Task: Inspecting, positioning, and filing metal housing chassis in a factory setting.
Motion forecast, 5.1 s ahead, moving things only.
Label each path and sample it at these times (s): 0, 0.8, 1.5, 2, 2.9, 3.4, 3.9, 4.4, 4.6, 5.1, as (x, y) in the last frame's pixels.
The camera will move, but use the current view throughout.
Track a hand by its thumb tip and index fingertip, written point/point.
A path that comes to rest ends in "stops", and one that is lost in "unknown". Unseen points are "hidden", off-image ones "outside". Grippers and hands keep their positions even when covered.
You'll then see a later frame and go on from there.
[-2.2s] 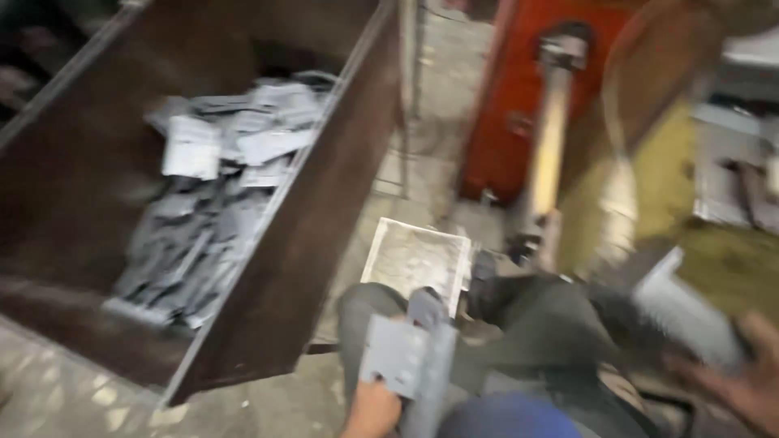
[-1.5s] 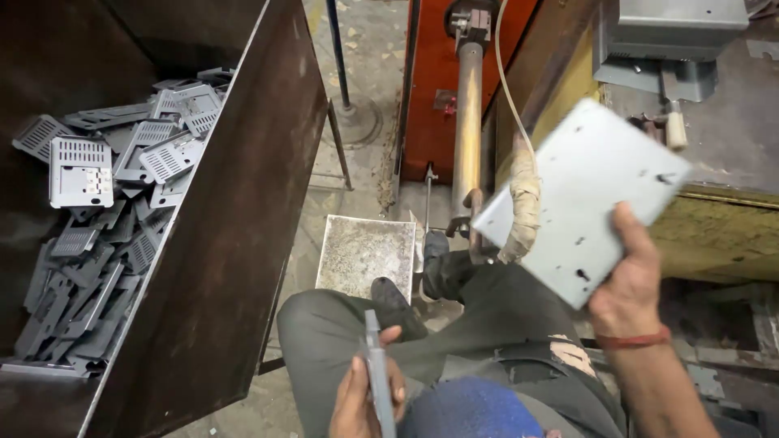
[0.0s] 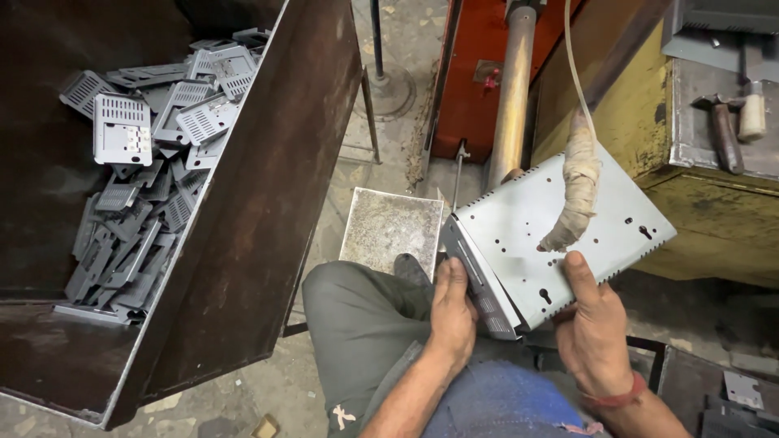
grey metal housing chassis: (566, 231) (565, 239) (562, 237) (586, 207) (583, 164) (578, 166) (571, 175) (605, 170) (602, 173) (590, 184)
vented metal end panel: (480, 280) (478, 274) (480, 269) (496, 242) (499, 194) (493, 199) (508, 252) hidden hidden hidden
left hand: (451, 266)/(455, 257) (454, 257)/(470, 246) (468, 262)/(438, 223) (537, 286)/(468, 192) (539, 229)/(477, 148) (531, 235)/(469, 160) (489, 224)/(446, 173) (529, 255)/(523, 224) (513, 254)/(524, 230) (508, 250)/(499, 197)
right hand: (580, 260)/(557, 260) (566, 269)/(552, 263) (567, 267)/(550, 258) (582, 228)/(570, 240) (590, 190)/(567, 223) (593, 191)/(573, 215) (600, 198)/(591, 201) (647, 167)/(641, 170) (640, 176)/(632, 173) (636, 193)/(612, 185)

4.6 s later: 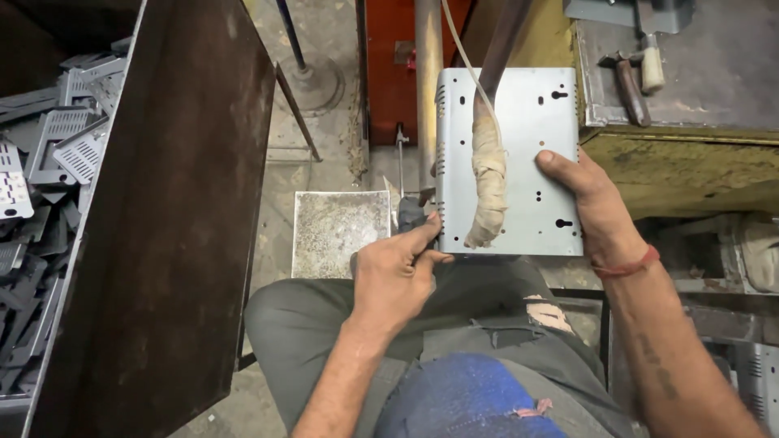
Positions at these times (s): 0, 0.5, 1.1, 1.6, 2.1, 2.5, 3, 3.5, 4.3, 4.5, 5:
grey metal housing chassis: (509, 162) (501, 173) (512, 164) (503, 152) (486, 158) (476, 160) (455, 157) (451, 164) (453, 239) (493, 228) (519, 217)
vented metal end panel: hidden hidden hidden hidden hidden hidden (426, 270) (422, 260) (417, 246) (423, 245) (435, 239)
left hand: (438, 257)/(443, 232) (433, 253)/(416, 200) (443, 250)/(438, 215) (434, 244)/(439, 212) (423, 259)/(430, 228) (400, 255)/(404, 226) (379, 259)/(377, 226) (388, 281)/(364, 222) (441, 244)/(408, 182) (448, 265)/(433, 194) (458, 270)/(447, 201)
right hand: (543, 161)/(539, 156) (545, 176)/(526, 169) (561, 158)/(545, 150) (554, 148)/(540, 146) (534, 157)/(519, 146) (522, 164)/(506, 156) (505, 167)/(491, 165) (494, 201)/(483, 188) (461, 282)/(463, 212) (482, 278)/(478, 218) (507, 264)/(494, 219)

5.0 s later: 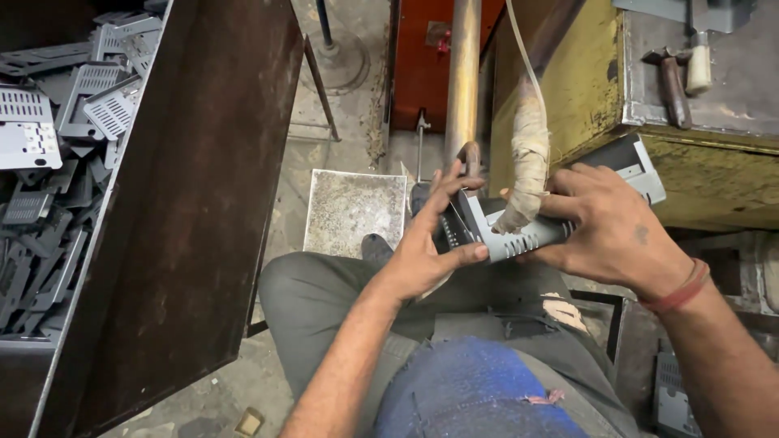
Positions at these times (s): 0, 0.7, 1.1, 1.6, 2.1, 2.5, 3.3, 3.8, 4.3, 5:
grey metal housing chassis: (554, 209) (554, 207) (551, 202) (550, 185) (460, 290) (460, 318) (422, 250) (412, 186) (419, 162) (406, 170)
vented metal end panel: (464, 225) (463, 228) (461, 225) (463, 212) (451, 295) (457, 322) (514, 280) hidden hidden hidden
left hand: (486, 257)/(481, 187) (482, 262)/(476, 193) (477, 251)/(471, 180) (466, 228)/(458, 167) (362, 287)/(365, 245) (368, 343)/(383, 327) (480, 263)/(457, 265) (470, 212)/(449, 213) (479, 192)/(456, 187) (474, 200)/(452, 195)
right hand: (534, 256)/(526, 209) (538, 254)/(526, 206) (532, 252)/(514, 202) (538, 246)/(509, 197) (527, 345)/(520, 274) (523, 354)/(507, 291) (497, 323)/(509, 248) (476, 255)/(500, 217) (489, 240)/(501, 205) (511, 227)/(504, 201)

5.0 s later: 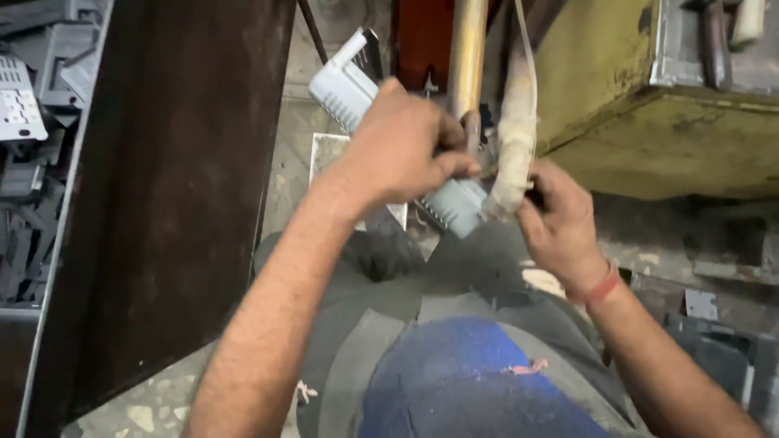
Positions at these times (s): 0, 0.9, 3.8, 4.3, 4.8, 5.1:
grey metal housing chassis: (399, 140) (437, 227) hidden hidden hidden hidden
flat file with pale handle: (750, 18) hidden outside outside (639, 165) (557, 240)
left hand: (475, 173)/(450, 167) (468, 224)/(449, 235) unknown
right hand: (516, 202)/(509, 173) (538, 224)/(518, 200) (716, 66)/(741, 57) outside (746, 287)/(738, 282) (682, 308)/(683, 304)

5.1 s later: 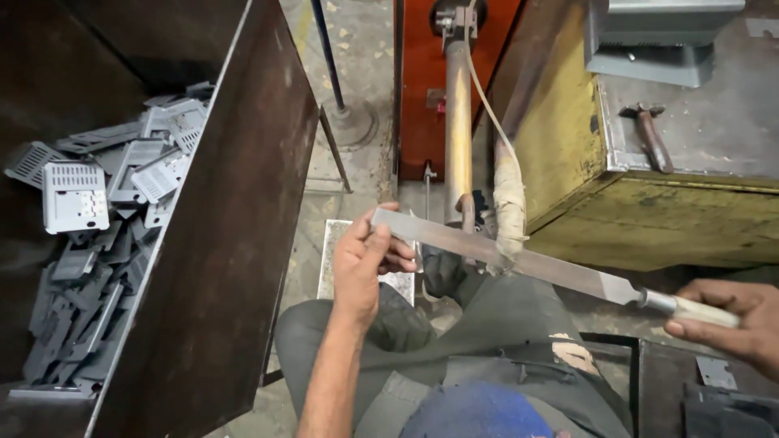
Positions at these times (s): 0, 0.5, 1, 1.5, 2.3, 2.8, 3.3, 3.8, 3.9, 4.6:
flat file with pale handle: (548, 268) (501, 270) (501, 274) (489, 277) (549, 283) (483, 278) (404, 266) (501, 282) (445, 270) (484, 270)
left hand: (384, 227)/(393, 206) (351, 242)/(354, 241) (352, 250)/(356, 242) (349, 244)/(348, 232) (403, 257)/(409, 259) (345, 259)/(345, 258) (271, 239)/(275, 239) (365, 257)/(366, 255) (308, 245)/(317, 244) (339, 245)/(344, 240)
right hand: (675, 336)/(675, 333) (624, 310)/(624, 302) (623, 305)/(598, 286) (613, 309)/(590, 290) (677, 306)/(651, 284) (604, 295)/(583, 275) (534, 293)/(510, 264) (632, 311)/(605, 286) (573, 296)/(552, 273) (615, 297)/(594, 271)

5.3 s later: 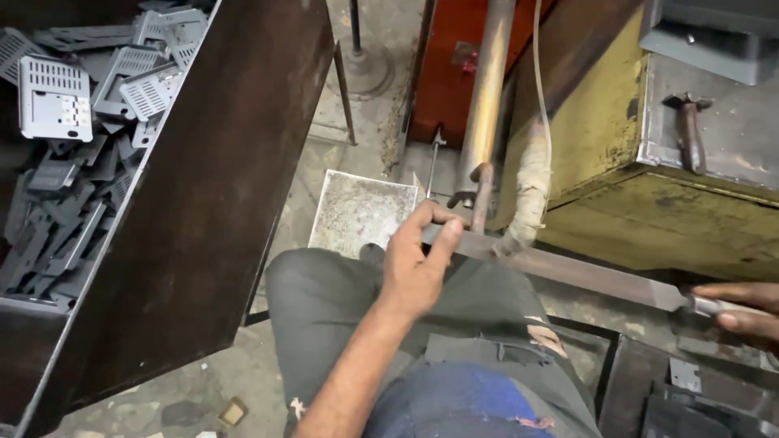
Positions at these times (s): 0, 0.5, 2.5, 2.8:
flat file with pale handle: (596, 277) (554, 270) (502, 272) (599, 295)
left hand: (454, 230)/(456, 229) (419, 233)/(419, 233) (382, 236)/(381, 233) (436, 260)/(428, 246)
right hand: (727, 320)/(705, 295) (677, 306)/(658, 280) (606, 308)/(589, 276) (732, 305)/(711, 324)

